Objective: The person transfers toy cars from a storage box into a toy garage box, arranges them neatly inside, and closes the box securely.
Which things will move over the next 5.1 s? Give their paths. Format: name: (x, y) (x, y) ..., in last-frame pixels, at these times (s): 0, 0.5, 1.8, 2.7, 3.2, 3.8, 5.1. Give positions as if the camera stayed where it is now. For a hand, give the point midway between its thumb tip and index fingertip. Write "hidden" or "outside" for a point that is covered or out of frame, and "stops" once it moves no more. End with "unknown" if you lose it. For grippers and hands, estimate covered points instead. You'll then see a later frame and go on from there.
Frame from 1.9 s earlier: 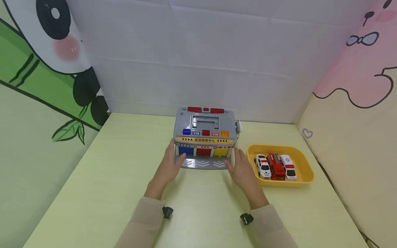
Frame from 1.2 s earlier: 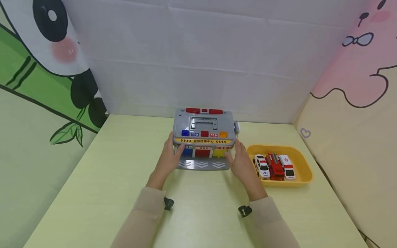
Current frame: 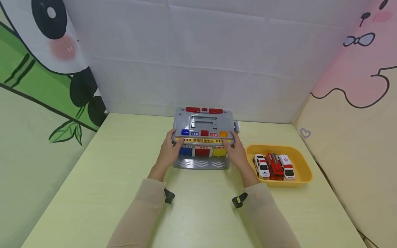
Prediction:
right hand: (221, 134) (222, 132) (224, 133) (230, 141) (233, 145) (240, 147) (268, 152)

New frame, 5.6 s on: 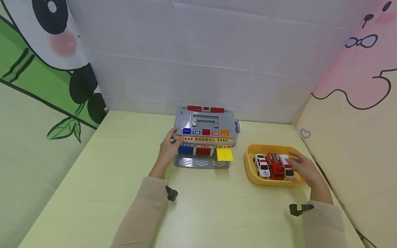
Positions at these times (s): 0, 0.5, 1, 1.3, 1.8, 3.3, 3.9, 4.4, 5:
right hand: (281, 156) (287, 161) (288, 164) (286, 164) (282, 163) (278, 162) (278, 162) (278, 160) (282, 156)

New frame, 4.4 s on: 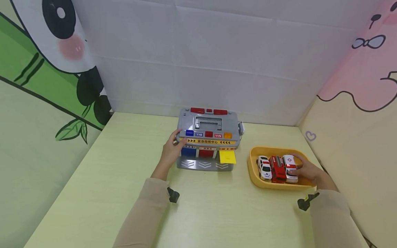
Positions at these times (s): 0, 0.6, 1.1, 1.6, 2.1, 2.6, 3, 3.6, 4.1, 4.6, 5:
white toy ambulance: (290, 168) (293, 165) (294, 164) (288, 163) (276, 164) (265, 166) (256, 168) (246, 171) (241, 172) (234, 173) (230, 173)
right hand: (282, 163) (286, 159) (286, 157) (281, 155) (269, 157) (259, 158) (250, 161) (240, 163) (234, 164) (227, 165) (225, 163)

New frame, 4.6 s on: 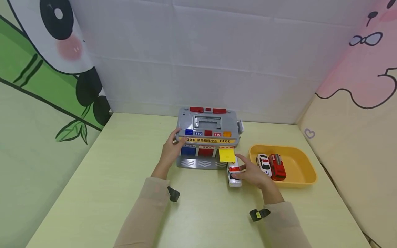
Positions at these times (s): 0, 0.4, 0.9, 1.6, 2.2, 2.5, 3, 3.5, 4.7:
white toy ambulance: (234, 172) (230, 171) (226, 171) (224, 170) (224, 167) (224, 167) (224, 165) hidden hidden
right hand: (227, 164) (224, 162) (222, 161) (220, 160) (222, 159) (222, 160) (226, 159) (225, 157) (227, 153)

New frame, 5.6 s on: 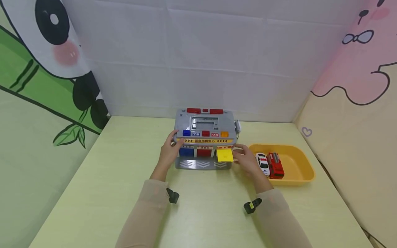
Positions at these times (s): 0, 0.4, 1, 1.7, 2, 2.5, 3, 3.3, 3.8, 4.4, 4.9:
right hand: (228, 147) (227, 145) (223, 143) (221, 141) (220, 141) (221, 140) (221, 140) (220, 141) (217, 139) (211, 136) (208, 135)

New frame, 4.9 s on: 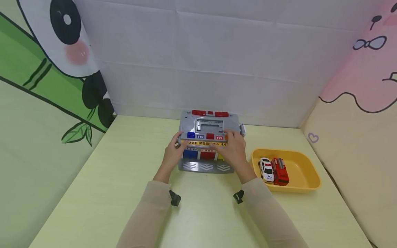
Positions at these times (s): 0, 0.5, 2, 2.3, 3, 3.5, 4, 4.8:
right hand: (212, 137) (212, 135) (216, 135) (218, 136) (227, 139) (233, 141) (245, 144) (263, 152)

